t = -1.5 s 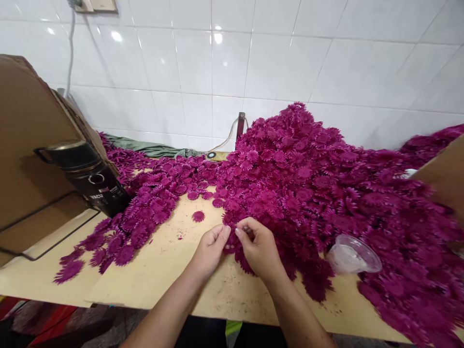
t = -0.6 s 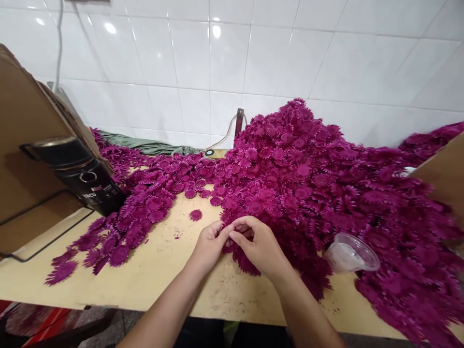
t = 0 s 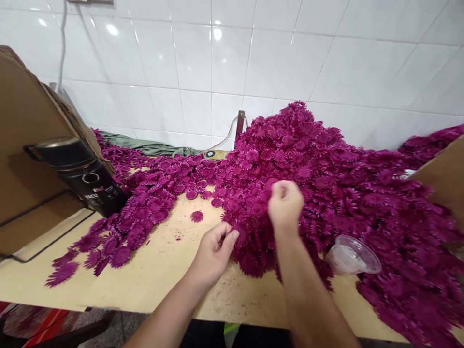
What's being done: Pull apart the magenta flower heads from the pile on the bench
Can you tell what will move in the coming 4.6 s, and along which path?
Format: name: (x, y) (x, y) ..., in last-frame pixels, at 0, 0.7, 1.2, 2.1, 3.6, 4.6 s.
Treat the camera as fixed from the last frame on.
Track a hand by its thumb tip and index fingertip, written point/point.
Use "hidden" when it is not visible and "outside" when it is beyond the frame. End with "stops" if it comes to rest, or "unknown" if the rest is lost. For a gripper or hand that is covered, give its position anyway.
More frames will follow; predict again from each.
magenta flower head stack: (236, 232) (236, 238) (234, 240) (240, 239) (247, 242) (238, 244)
left hand: (241, 232)/(226, 247) (239, 230)/(232, 246) (236, 237)/(227, 256) (244, 237)/(233, 252) (248, 242)/(235, 256) (243, 235)/(237, 248)
right hand: (279, 188)/(276, 189) (237, 240)/(233, 239) (292, 192)/(288, 196) (252, 226)/(250, 232) (262, 225)/(258, 229) (238, 248)/(237, 243)

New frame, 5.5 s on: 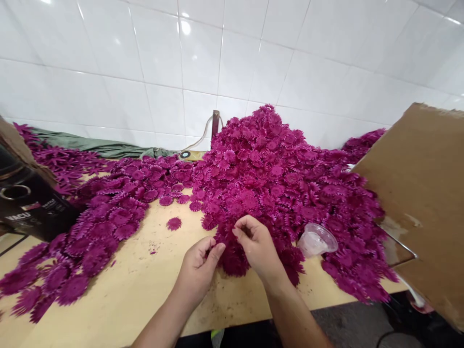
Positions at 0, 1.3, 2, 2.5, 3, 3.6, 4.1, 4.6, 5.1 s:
magenta flower head stack: (225, 244) (216, 231) (208, 238) (211, 233) (208, 239) (211, 236) (202, 238) (211, 234) hidden
left hand: (227, 242)/(214, 259) (219, 225)/(209, 243) (212, 230)/(207, 244) (212, 231)/(204, 250) (212, 235)/(203, 248) (209, 234)/(197, 253) (208, 238)/(209, 240) (218, 234)/(215, 241) (216, 231)/(219, 220)
right hand: (235, 229)/(237, 235) (226, 212)/(225, 219) (212, 236)/(211, 234) (226, 220)/(223, 224) (230, 215)/(226, 213) (224, 222)/(226, 227) (245, 206)/(247, 215) (233, 223)/(236, 227) (241, 223)/(249, 221)

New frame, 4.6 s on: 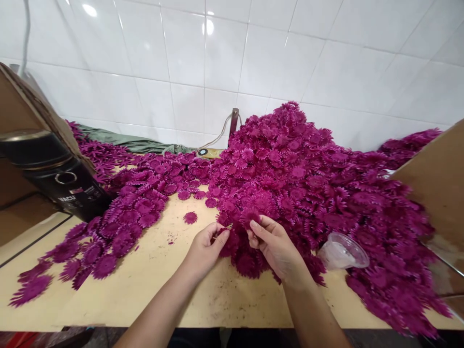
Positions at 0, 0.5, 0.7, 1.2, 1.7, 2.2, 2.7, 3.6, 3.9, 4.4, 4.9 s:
thick magenta flower head stack: hidden hidden hidden hidden hidden hidden (227, 215) (234, 229) hidden hidden hidden
left hand: (233, 233)/(229, 239) (231, 229)/(234, 219) (239, 225)/(244, 219) (252, 220)/(253, 229) (229, 191)/(231, 194) (210, 204)/(213, 202) (220, 211)/(223, 206) (241, 214)/(241, 201) (220, 200)/(235, 191) (237, 191)/(255, 187) (240, 191)/(254, 184)
right hand: (250, 223)/(252, 227) (258, 224)/(265, 223) (256, 223)/(262, 222) (257, 225)/(261, 223) (279, 225)/(279, 221) (278, 208)/(273, 204) (236, 221)/(238, 212) (246, 209)/(249, 184) (216, 216)/(223, 188) (252, 202)/(249, 180) (264, 199)/(252, 175)

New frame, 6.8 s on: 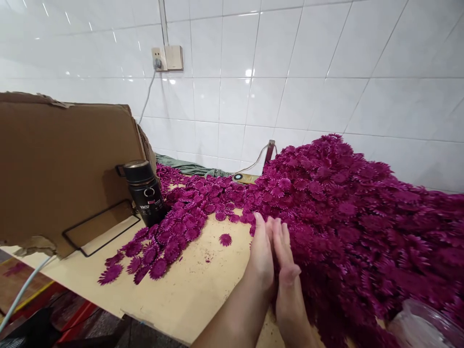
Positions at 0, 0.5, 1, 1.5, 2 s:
thick magenta flower head stack: hidden hidden hidden (288, 254) (280, 249)
right hand: (286, 267)/(274, 223) (306, 244)/(284, 218) (316, 249)/(293, 212) (299, 249)/(289, 239) (293, 259)/(286, 242)

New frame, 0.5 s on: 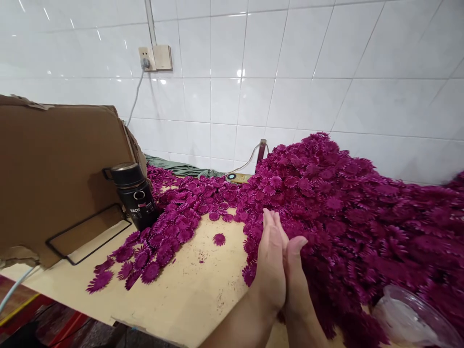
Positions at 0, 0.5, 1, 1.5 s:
right hand: (296, 240)/(275, 216) (303, 245)/(283, 210) (289, 245)/(281, 236) (283, 255)/(278, 239)

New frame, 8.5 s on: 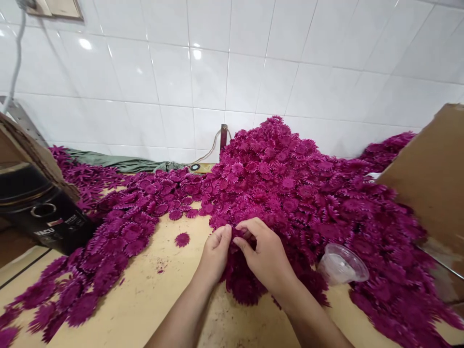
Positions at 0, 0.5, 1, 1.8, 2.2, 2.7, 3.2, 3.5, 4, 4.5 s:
thick magenta flower head stack: (235, 238) (236, 236) (237, 238) (239, 234) (244, 233) (223, 257) (188, 252) (190, 255) (194, 261) (194, 261)
thin magenta flower head: hidden hidden hidden hidden hidden (291, 185) (261, 215) (248, 221) (253, 229) (254, 225)
left hand: (235, 225)/(234, 241) (241, 233)/(232, 246) (237, 228)/(231, 246) (242, 235)/(233, 244) (243, 235)/(234, 249) (226, 250)/(229, 258) (192, 249)/(193, 245) (227, 233)/(229, 225) (252, 227)/(257, 233) (250, 228)/(252, 223)
right hand: (239, 237)/(234, 234) (279, 198)/(277, 189) (240, 234)/(241, 236) (237, 230)/(231, 224) (255, 210)/(252, 219) (293, 176)/(291, 185) (259, 204)/(261, 209) (247, 211)/(255, 217) (255, 229)/(258, 220) (265, 224)/(258, 222)

